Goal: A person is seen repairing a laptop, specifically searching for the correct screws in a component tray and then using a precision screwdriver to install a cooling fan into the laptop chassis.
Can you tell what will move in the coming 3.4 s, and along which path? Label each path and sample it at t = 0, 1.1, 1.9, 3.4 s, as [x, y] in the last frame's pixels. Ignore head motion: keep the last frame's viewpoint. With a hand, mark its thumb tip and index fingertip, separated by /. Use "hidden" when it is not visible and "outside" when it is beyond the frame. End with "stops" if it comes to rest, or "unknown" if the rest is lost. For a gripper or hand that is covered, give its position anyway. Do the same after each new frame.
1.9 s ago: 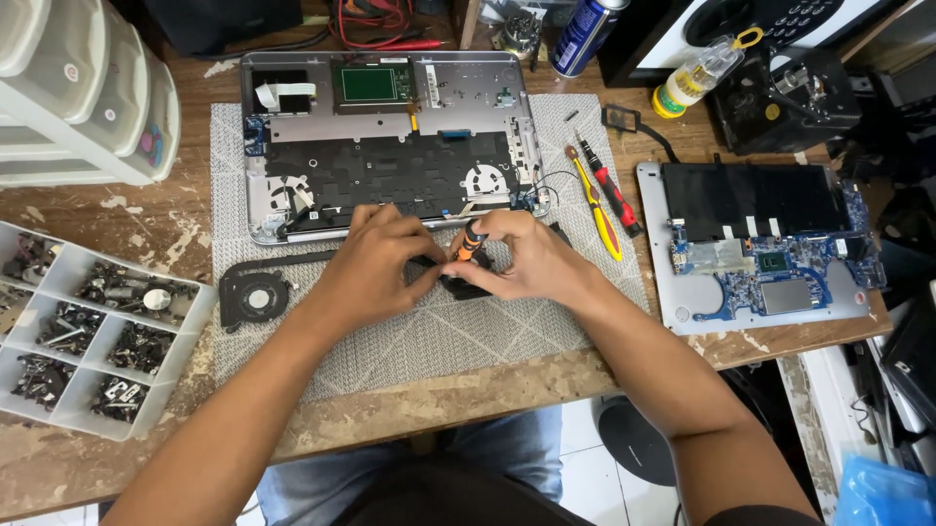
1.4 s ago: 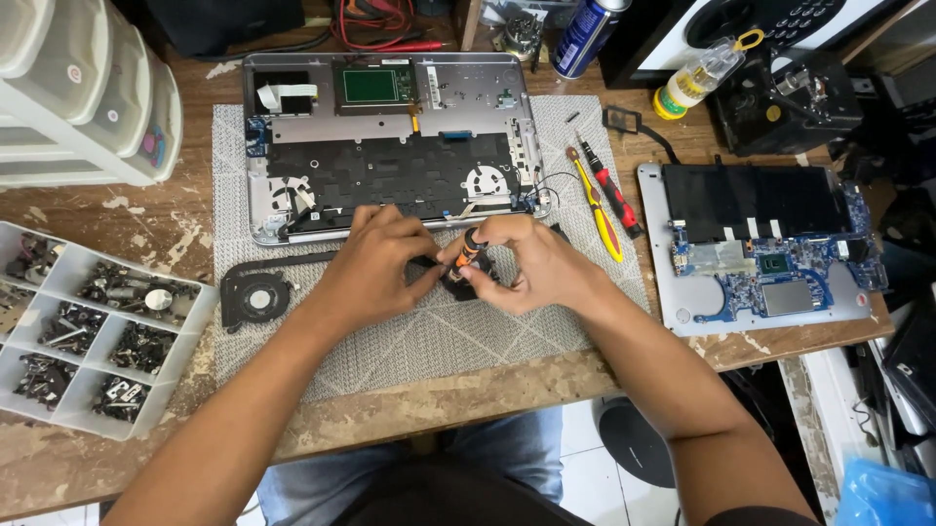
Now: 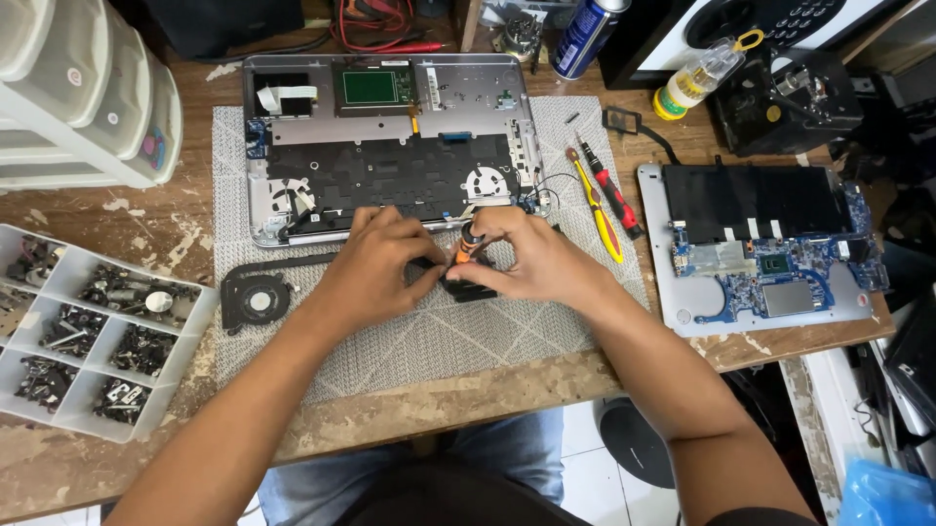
left hand: [438, 277]/[437, 271] [431, 287]/[435, 275] [449, 307]/[447, 272] [451, 307]/[449, 272]
right hand: [458, 272]/[466, 233] [463, 281]/[462, 251] [452, 282]/[466, 244] [468, 264]/[477, 236]

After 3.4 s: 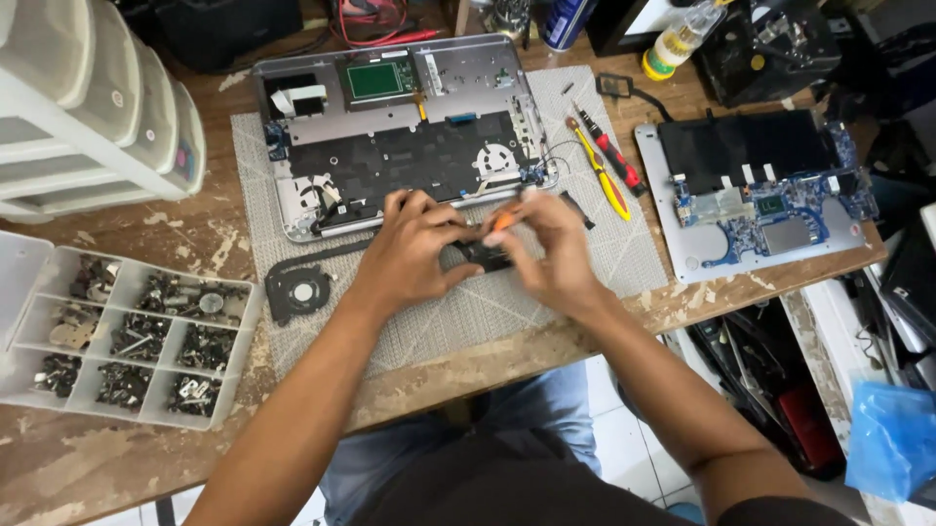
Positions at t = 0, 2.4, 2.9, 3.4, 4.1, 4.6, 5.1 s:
orange and black precision screwdriver: [503, 219] [527, 221] [528, 219] [525, 222] [526, 171] [524, 157] [519, 173]
right hand: [494, 233]/[501, 205] [552, 251]/[507, 255] [557, 248]/[511, 253] [545, 241]/[523, 216] [531, 199]/[524, 146] [518, 172]/[564, 96] [510, 187]/[535, 122]

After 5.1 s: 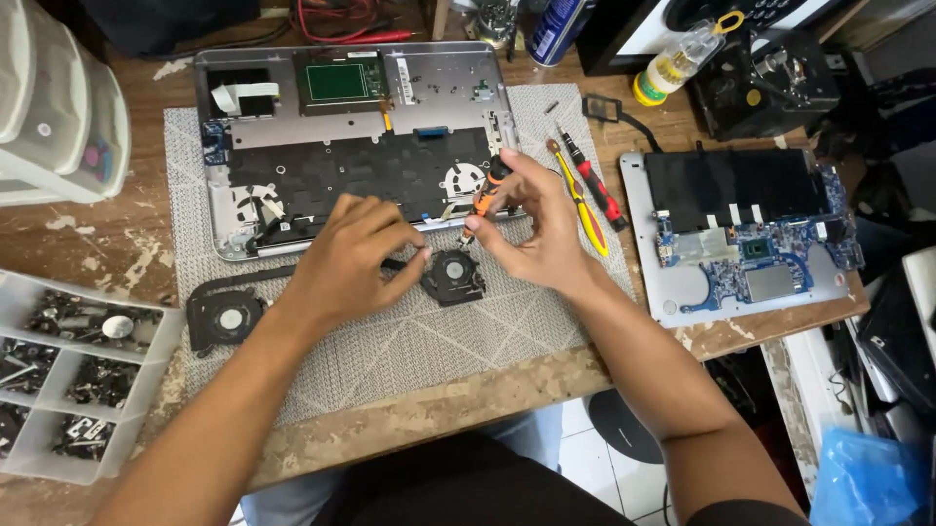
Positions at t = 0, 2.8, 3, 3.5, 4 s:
orange and black precision screwdriver: [483, 203] [447, 243] [451, 244] [476, 215] [500, 210]
left hand: [419, 258]/[420, 253] [435, 255]/[438, 239] [432, 258]/[435, 241] [433, 252]/[441, 209] [420, 244]/[431, 235]
right hand: [473, 217]/[503, 149] outside/[869, 263] [604, 254]/[582, 247] [474, 237]/[462, 217] [490, 234]/[513, 164]

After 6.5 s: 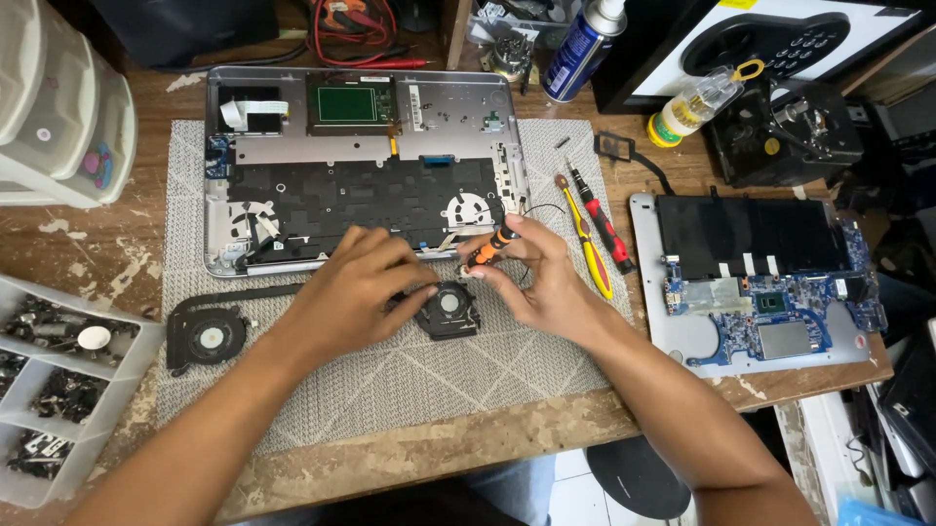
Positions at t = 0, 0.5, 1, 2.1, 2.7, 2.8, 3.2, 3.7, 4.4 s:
orange and black precision screwdriver: [487, 250] [484, 250] [481, 252] [468, 265] [468, 265] [472, 257] [471, 257] [469, 251] [486, 248]
left hand: [424, 294]/[433, 285] [430, 311]/[436, 292] [432, 319]/[439, 293] stops
right hand: [477, 268]/[502, 210] [477, 269]/[498, 213] [474, 269]/[491, 214] [463, 281]/[469, 240] [467, 280]/[463, 241] [465, 279]/[466, 238] [466, 275]/[468, 229] [469, 272]/[478, 230] [486, 264]/[504, 208]

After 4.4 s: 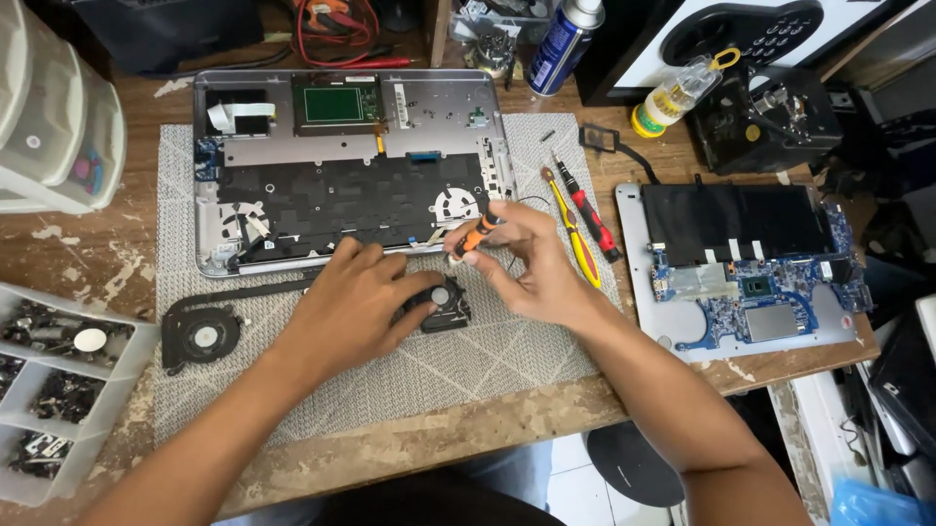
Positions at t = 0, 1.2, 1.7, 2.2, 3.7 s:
orange and black precision screwdriver: [471, 240] [445, 258] [443, 257] [440, 256] [543, 207]
left hand: [428, 308]/[434, 287] [410, 324]/[407, 302] [412, 323]/[410, 299] [412, 322]/[412, 300] [421, 336]/[416, 304]
right hand: [471, 256]/[485, 199] [444, 273]/[461, 221] [440, 271]/[452, 220] [439, 270]/[450, 219] [546, 224]/[550, 180]

